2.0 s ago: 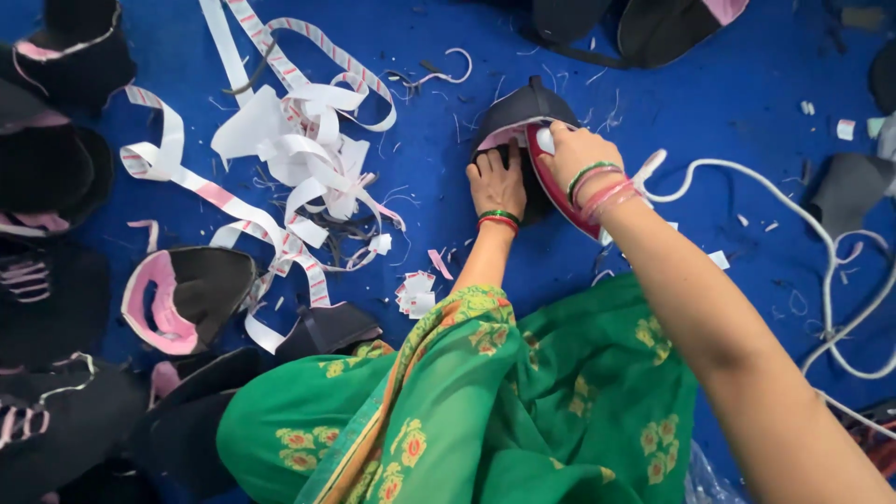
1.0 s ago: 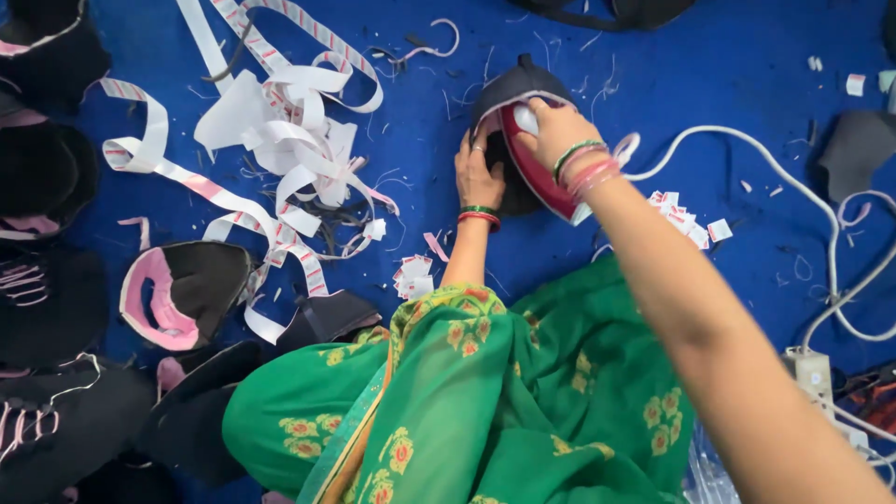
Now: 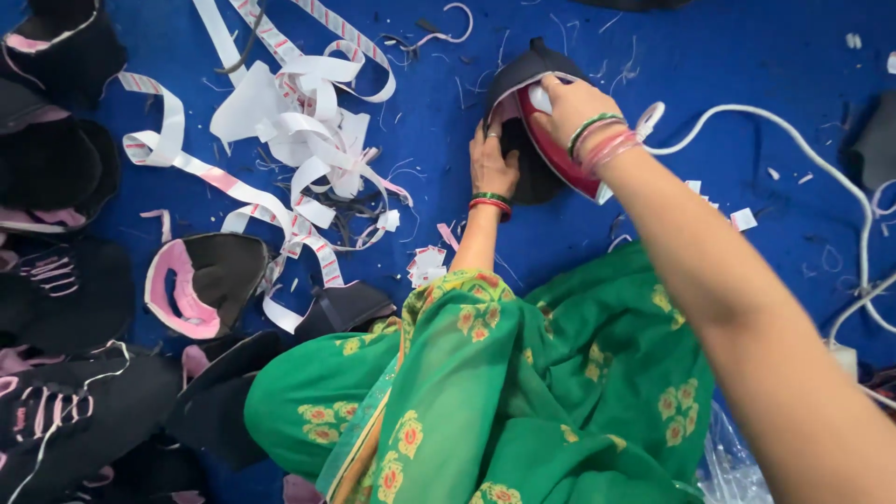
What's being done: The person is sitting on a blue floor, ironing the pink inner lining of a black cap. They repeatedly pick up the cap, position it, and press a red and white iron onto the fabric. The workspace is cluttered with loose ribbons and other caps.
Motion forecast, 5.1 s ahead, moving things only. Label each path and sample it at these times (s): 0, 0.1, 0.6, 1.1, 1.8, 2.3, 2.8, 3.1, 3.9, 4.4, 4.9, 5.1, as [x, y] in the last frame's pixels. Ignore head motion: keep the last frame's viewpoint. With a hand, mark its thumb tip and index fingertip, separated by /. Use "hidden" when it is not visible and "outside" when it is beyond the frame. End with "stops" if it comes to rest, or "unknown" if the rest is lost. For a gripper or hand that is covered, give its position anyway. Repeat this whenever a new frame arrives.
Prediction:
red and white iron: [563, 144] [571, 150] [594, 155] [585, 147] [588, 153] [641, 164] [744, 100] [704, 126] [758, 163] stops
black cap-like piece with pink lining: [204, 284] [204, 284] [204, 284] [204, 284] [204, 284] [204, 284] [204, 284] [204, 284] [533, 187] [537, 201] stops
left hand: [513, 158]/[496, 113] [514, 158]/[498, 112] [509, 162]/[516, 121] [513, 158]/[513, 113] [515, 159]/[512, 101] [506, 154]/[521, 124] unknown
right hand: [536, 120]/[545, 87] [541, 134]/[547, 99] [565, 147]/[574, 125] [555, 132]/[561, 101] [549, 138]/[562, 114] [604, 149]/[618, 118] [733, 116]/[759, 90] [712, 148]/[725, 126] [544, 250]/[545, 220] [563, 248]/[571, 217] [570, 246]/[584, 218] [573, 239]/[581, 217]

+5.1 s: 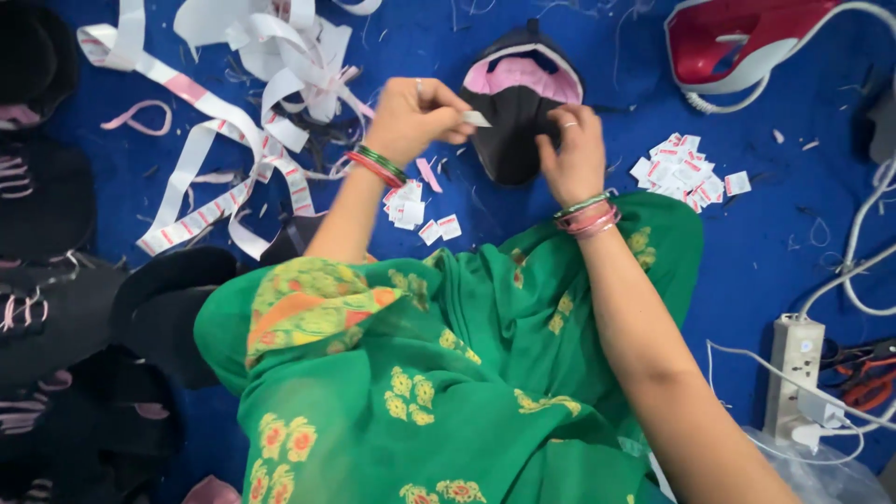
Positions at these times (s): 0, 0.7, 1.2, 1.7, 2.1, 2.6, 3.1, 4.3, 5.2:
red and white iron: [735, 45] [735, 45] [735, 45] [735, 45] [735, 45] [735, 45] [735, 45] [593, 86] [581, 111]
black cap-like piece with pink lining: [522, 105] [528, 102] [525, 100] [525, 87] [530, 80] [530, 85] [528, 77] [534, 71] [540, 82]
small white label with red print: [476, 119] [512, 92] [526, 75] [530, 62] [529, 55] [522, 57] [523, 53] hidden hidden
left hand: [457, 114]/[465, 113] [503, 87]/[507, 73] [515, 69]/[515, 63] [511, 112]/[526, 65] [514, 97]/[524, 56] [508, 100]/[517, 54] [507, 100]/[516, 55] [511, 103]/[515, 61] [500, 99]/[498, 59]
right hand: [546, 135]/[557, 110] [529, 151]/[542, 77] [529, 147]/[546, 78] [533, 141]/[537, 73] [535, 125]/[539, 58] [530, 123]/[531, 59] [554, 118]/[568, 74] [535, 86]/[550, 41] [549, 84]/[569, 50]

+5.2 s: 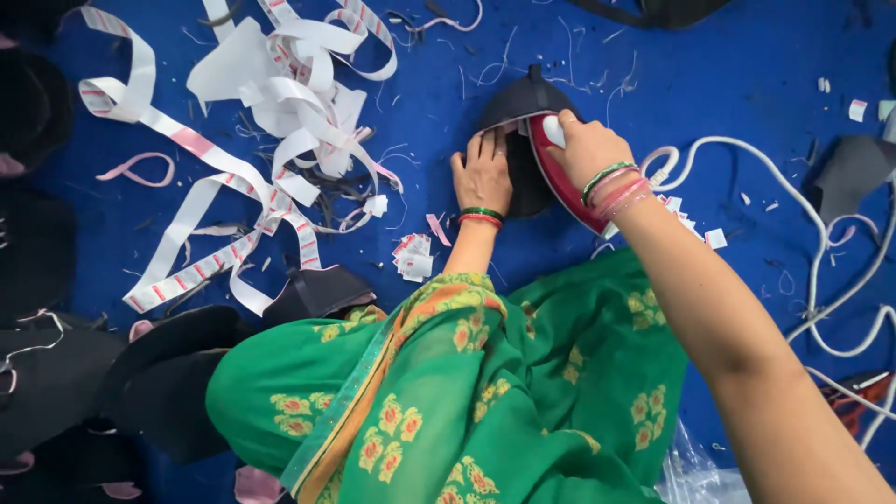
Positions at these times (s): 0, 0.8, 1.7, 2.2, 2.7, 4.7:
red and white iron: [577, 171] [581, 145] [568, 151] [593, 176] [585, 175] [752, 103]
black cap-like piece with pink lining: [525, 143] [528, 135] [533, 143] [542, 140] [549, 139] hidden
left hand: [498, 158]/[497, 123] [505, 158]/[492, 107] [509, 166]/[497, 110] [508, 166]/[522, 120] [512, 165]/[517, 106] outside
right hand: [547, 147]/[564, 119] [543, 126]/[553, 103] [536, 137]/[549, 107] [564, 151]/[587, 126] [559, 160]/[573, 129] [732, 129]/[775, 110]

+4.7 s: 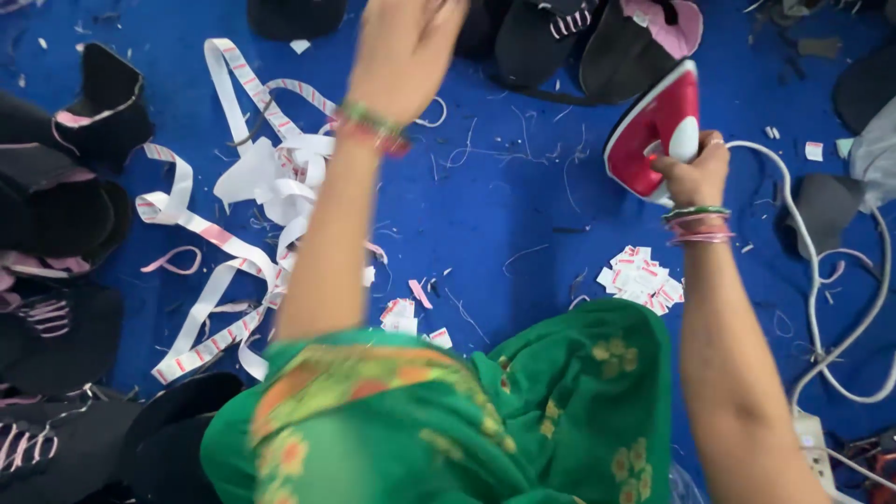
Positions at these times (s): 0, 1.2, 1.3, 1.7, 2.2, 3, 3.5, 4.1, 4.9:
red and white iron: [655, 137] [635, 185] stops
black cap-like piece with pink lining: [171, 441] [248, 218] [367, 150] [491, 229] [498, 229] [498, 229] [499, 226] [508, 229] [501, 226]
small white label with red print: hidden hidden hidden hidden hidden hidden [421, 259] [501, 214] [496, 212]
left hand: [458, 13]/outside [196, 244]/[190, 184] [370, 232]/[384, 186] [446, 246]/[460, 240] [388, 292]/[391, 283] [399, 298]/[398, 294] [415, 255]/[427, 250] [493, 204]/[503, 198] [487, 245]/[493, 216]
right hand: [652, 160]/[685, 140] [503, 260]/[499, 246] [512, 231]/[496, 218] [514, 259]/[513, 234] [522, 253]/[537, 237] [524, 254]/[536, 245] [532, 251]/[537, 232] [504, 276]/[513, 217] [505, 271]/[503, 220]

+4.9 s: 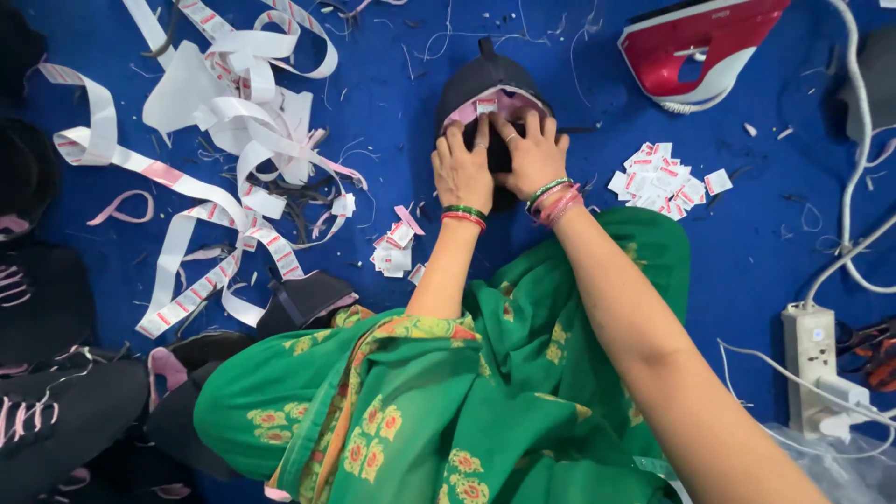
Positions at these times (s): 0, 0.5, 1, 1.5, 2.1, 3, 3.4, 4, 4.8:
red and white iron: [697, 50] [697, 50] [697, 50] [706, 49] [557, 167] [528, 144] [525, 151] [520, 146] [530, 148]
left hand: [476, 150]/[482, 111] [474, 148]/[479, 113] [474, 145]/[477, 113] [480, 158]/[482, 107] [477, 159]/[477, 110] [487, 156]/[481, 111] [483, 159]/[481, 112] [482, 147]/[466, 105] [484, 151]/[461, 109]
right hand: [498, 179]/[495, 115] [498, 177]/[496, 108] [496, 170]/[488, 107] [679, 104]/[729, 79] [535, 147]/[547, 94] [497, 123]/[517, 93] [498, 120]/[529, 95] [493, 121]/[511, 93] [504, 134]/[516, 100]

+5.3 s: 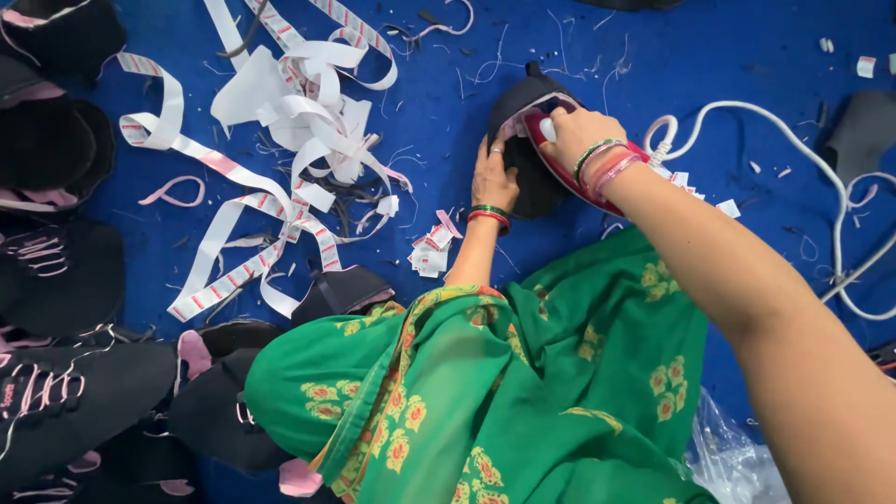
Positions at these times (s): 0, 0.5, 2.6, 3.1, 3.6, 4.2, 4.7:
red and white iron: [580, 160] [600, 158] hidden [682, 164] stops
black cap-like piece with pink lining: [221, 417] [221, 417] [206, 472] [188, 338] [503, 226] [499, 217] [527, 214]
left hand: [512, 169]/[500, 126] [515, 170]/[517, 128] [210, 443]/[152, 435] [238, 255]/[226, 243] [375, 255]/[396, 242] [402, 283]/[392, 273] [507, 165]/[512, 159]
right hand: [542, 145]/[559, 121] [562, 147]/[585, 127] unknown

